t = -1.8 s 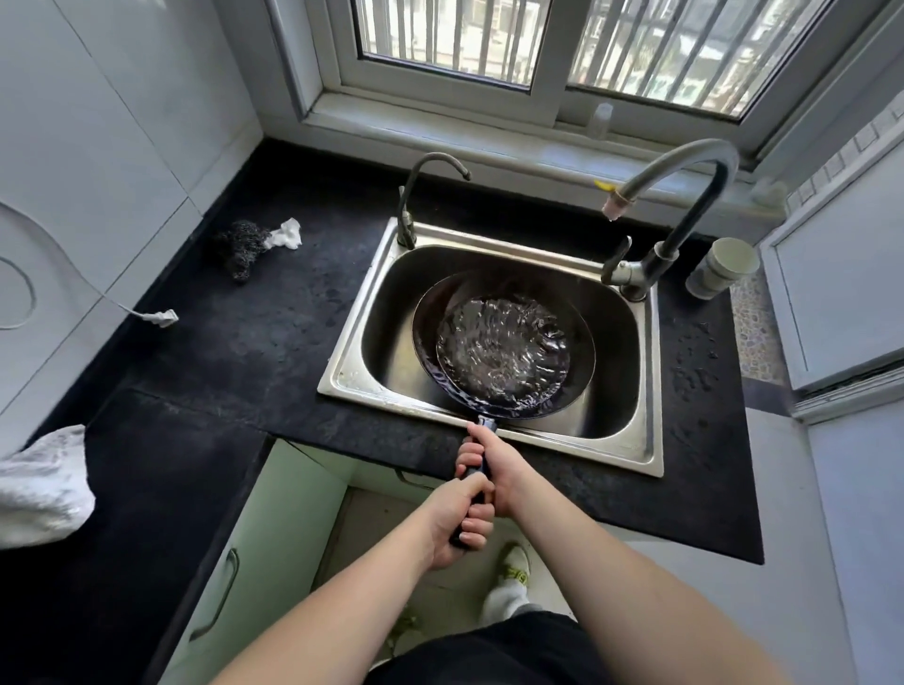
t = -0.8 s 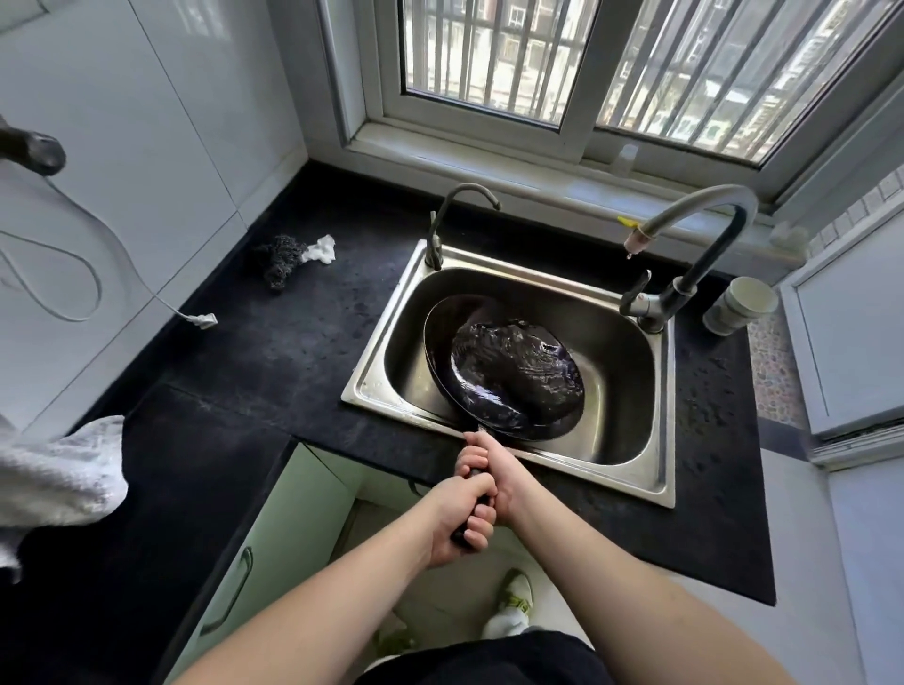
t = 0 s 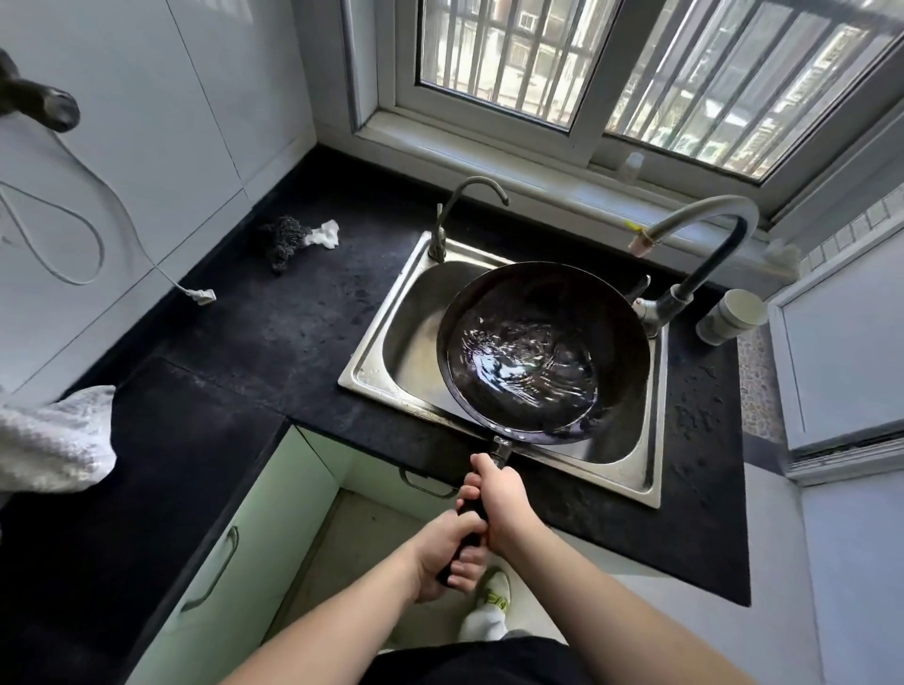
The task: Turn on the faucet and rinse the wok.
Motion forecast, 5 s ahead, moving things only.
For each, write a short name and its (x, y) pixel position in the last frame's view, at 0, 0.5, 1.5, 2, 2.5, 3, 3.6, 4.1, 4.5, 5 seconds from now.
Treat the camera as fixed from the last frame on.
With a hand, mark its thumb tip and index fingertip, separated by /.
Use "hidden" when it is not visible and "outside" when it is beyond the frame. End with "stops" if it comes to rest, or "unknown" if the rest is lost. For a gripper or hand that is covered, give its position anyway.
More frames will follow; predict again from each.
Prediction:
black wok with black handle: (544, 353) (529, 360) (509, 343) (528, 295) (552, 273) (562, 251) (572, 267) (562, 318) (542, 343) (506, 357)
left hand: (482, 528)/(473, 543) (493, 496)/(482, 506) (484, 493)/(482, 493) (487, 503)/(475, 511) (496, 494)/(486, 498) (504, 477)/(498, 486) (507, 483)/(499, 490) (503, 502)/(499, 498) (492, 490)/(479, 495) (492, 472)/(491, 471)
right hand: (468, 463)/(482, 472) (471, 439)/(480, 453) (461, 414)/(486, 438) (463, 419)/(479, 433) (478, 410)/(493, 420) (487, 400)/(501, 410) (495, 406)/(506, 418) (493, 430)/(496, 442) (482, 430)/(484, 442) (471, 408)/(487, 428)

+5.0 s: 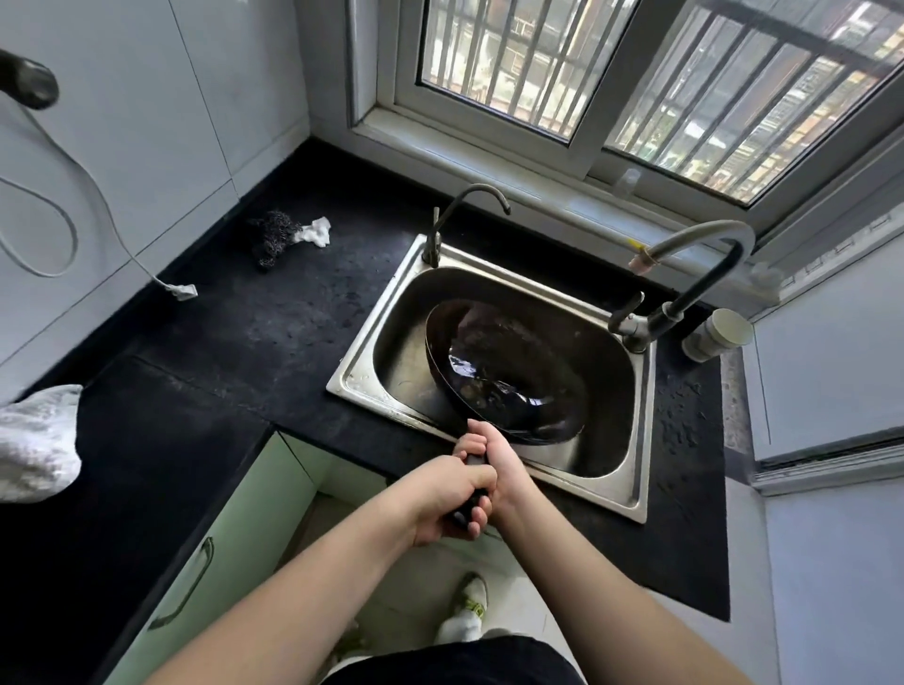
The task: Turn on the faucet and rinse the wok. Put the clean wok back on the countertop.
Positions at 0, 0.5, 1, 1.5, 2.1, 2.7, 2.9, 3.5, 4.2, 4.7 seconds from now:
black wok with black handle: (506, 371) (519, 347) (507, 356) (509, 344) (500, 340) (498, 349) (499, 351) (522, 339) (544, 338) (552, 330)
left hand: (490, 489)/(490, 489) (463, 528)/(455, 528) (460, 522)/(454, 523) (459, 512)/(456, 514) (450, 511)/(451, 518) (447, 505)/(446, 514) (447, 506)/(444, 519) (447, 493)/(436, 510) (463, 497)/(446, 488) (498, 516)/(505, 513)
right hand: (466, 421)/(485, 443) (447, 450)/(459, 460) (442, 448)/(454, 454) (446, 437)/(458, 441) (440, 426)/(460, 446) (444, 418)/(458, 439) (444, 418)/(457, 440) (440, 421)/(463, 438) (447, 432)/(460, 436) (459, 438)/(469, 446)

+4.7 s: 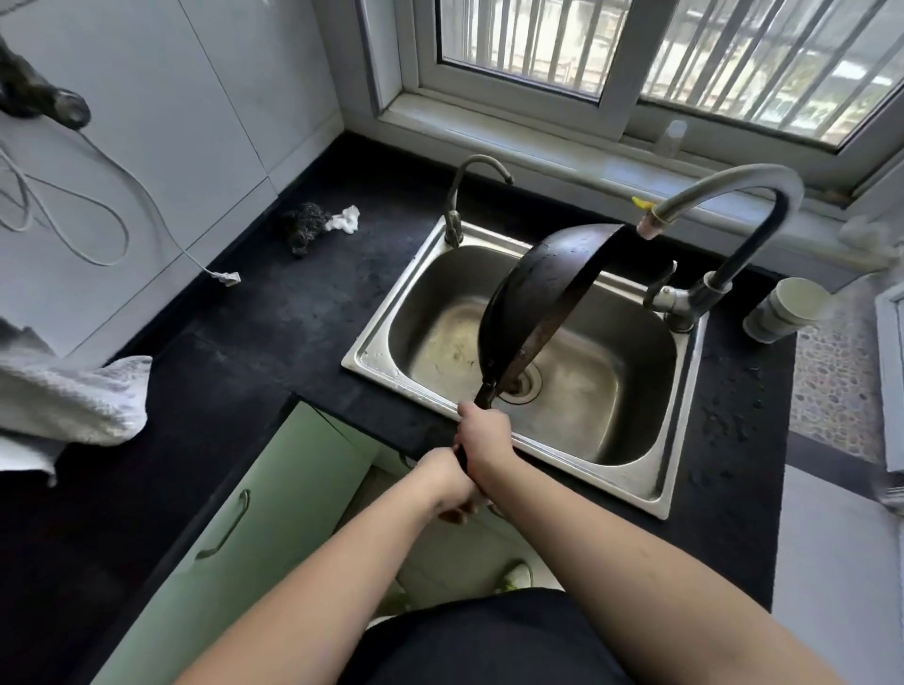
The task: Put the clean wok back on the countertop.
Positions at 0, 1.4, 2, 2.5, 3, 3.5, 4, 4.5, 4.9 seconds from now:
black wok with black handle: (548, 304) (512, 305) (496, 308) (488, 272) (475, 257) (471, 249) (527, 242) (570, 257) (588, 244)
left hand: (479, 492)/(483, 489) (445, 489)/(433, 491) (434, 495)/(421, 500) (424, 484)/(412, 483) (409, 465)/(404, 463) (402, 460)/(399, 451) (459, 458)/(449, 456) (500, 480)/(492, 480) (500, 504)/(486, 522)
right hand: (454, 414)/(463, 422) (431, 418)/(446, 422) (420, 418)/(437, 423) (408, 396)/(428, 402) (397, 369)/(415, 385) (393, 360)/(411, 376) (432, 356)/(458, 372) (461, 373)/(493, 384) (461, 371)/(484, 405)

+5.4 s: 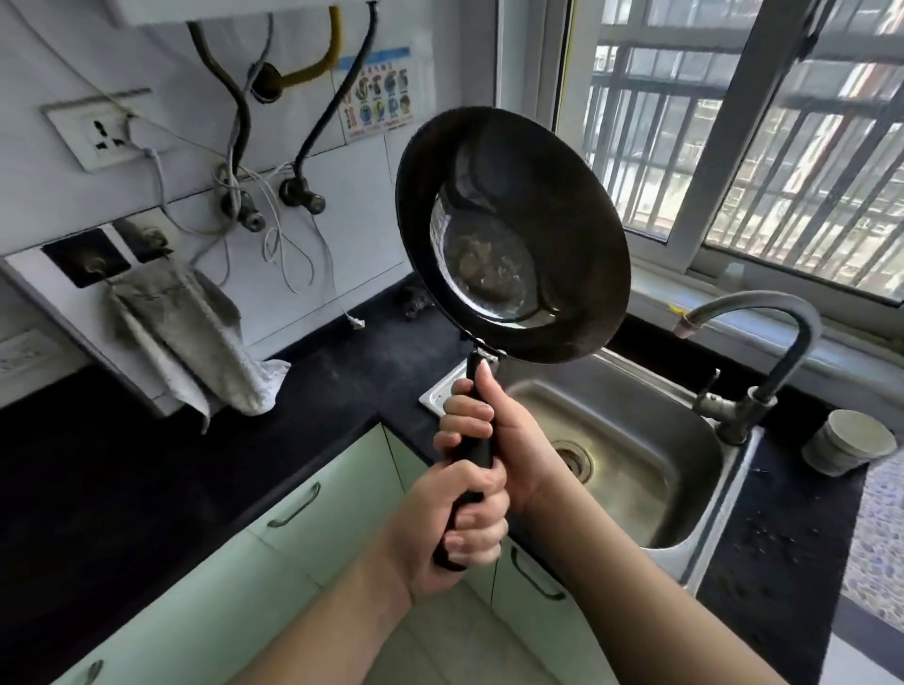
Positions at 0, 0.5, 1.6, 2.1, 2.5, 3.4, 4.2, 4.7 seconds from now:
black wok with black handle: (513, 236) (414, 162) outside hidden hidden hidden hidden hidden
left hand: (506, 482)/(482, 492) (417, 524)/(400, 535) outside unknown
right hand: (474, 361)/(464, 388) (357, 394)/(389, 434) outside unknown

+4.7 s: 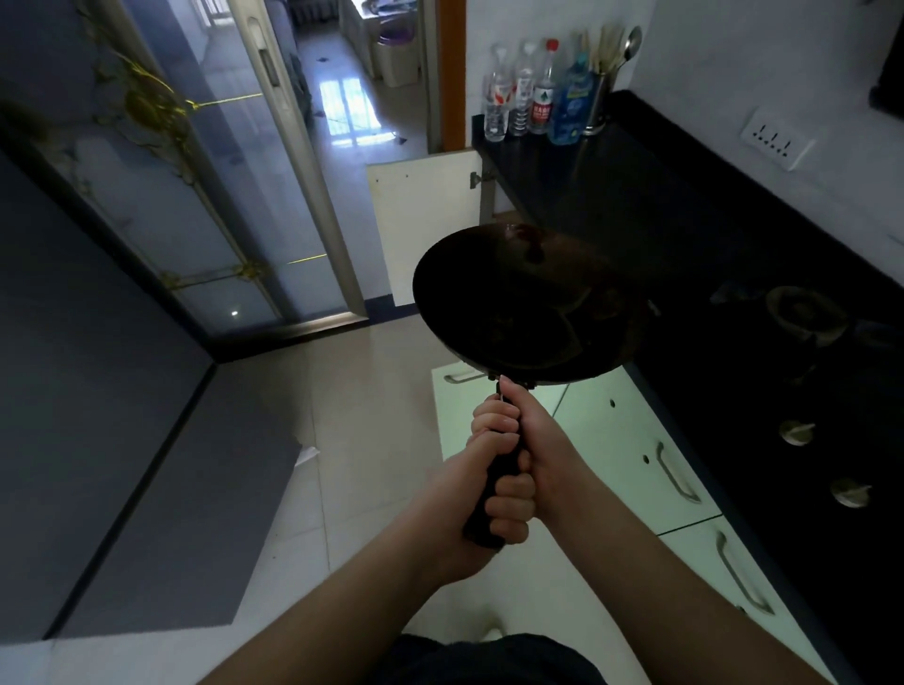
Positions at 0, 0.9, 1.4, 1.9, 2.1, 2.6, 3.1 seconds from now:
black wok with black handle: (531, 304) (541, 161) (621, 153) (676, 153) (682, 152) (687, 161) (685, 168)
left hand: (525, 438)/(524, 467) (510, 233)/(497, 242) (579, 206)/(567, 209) (627, 198)/(619, 201) (634, 198)/(626, 201) (622, 201)/(615, 210) (607, 205)/(600, 220)
right hand: (494, 377)/(508, 415) (516, 219)/(512, 227) (582, 201)/(577, 207) (628, 201)/(623, 204) (635, 199)/(630, 202) (629, 208)/(618, 212) (622, 209)/(607, 213)

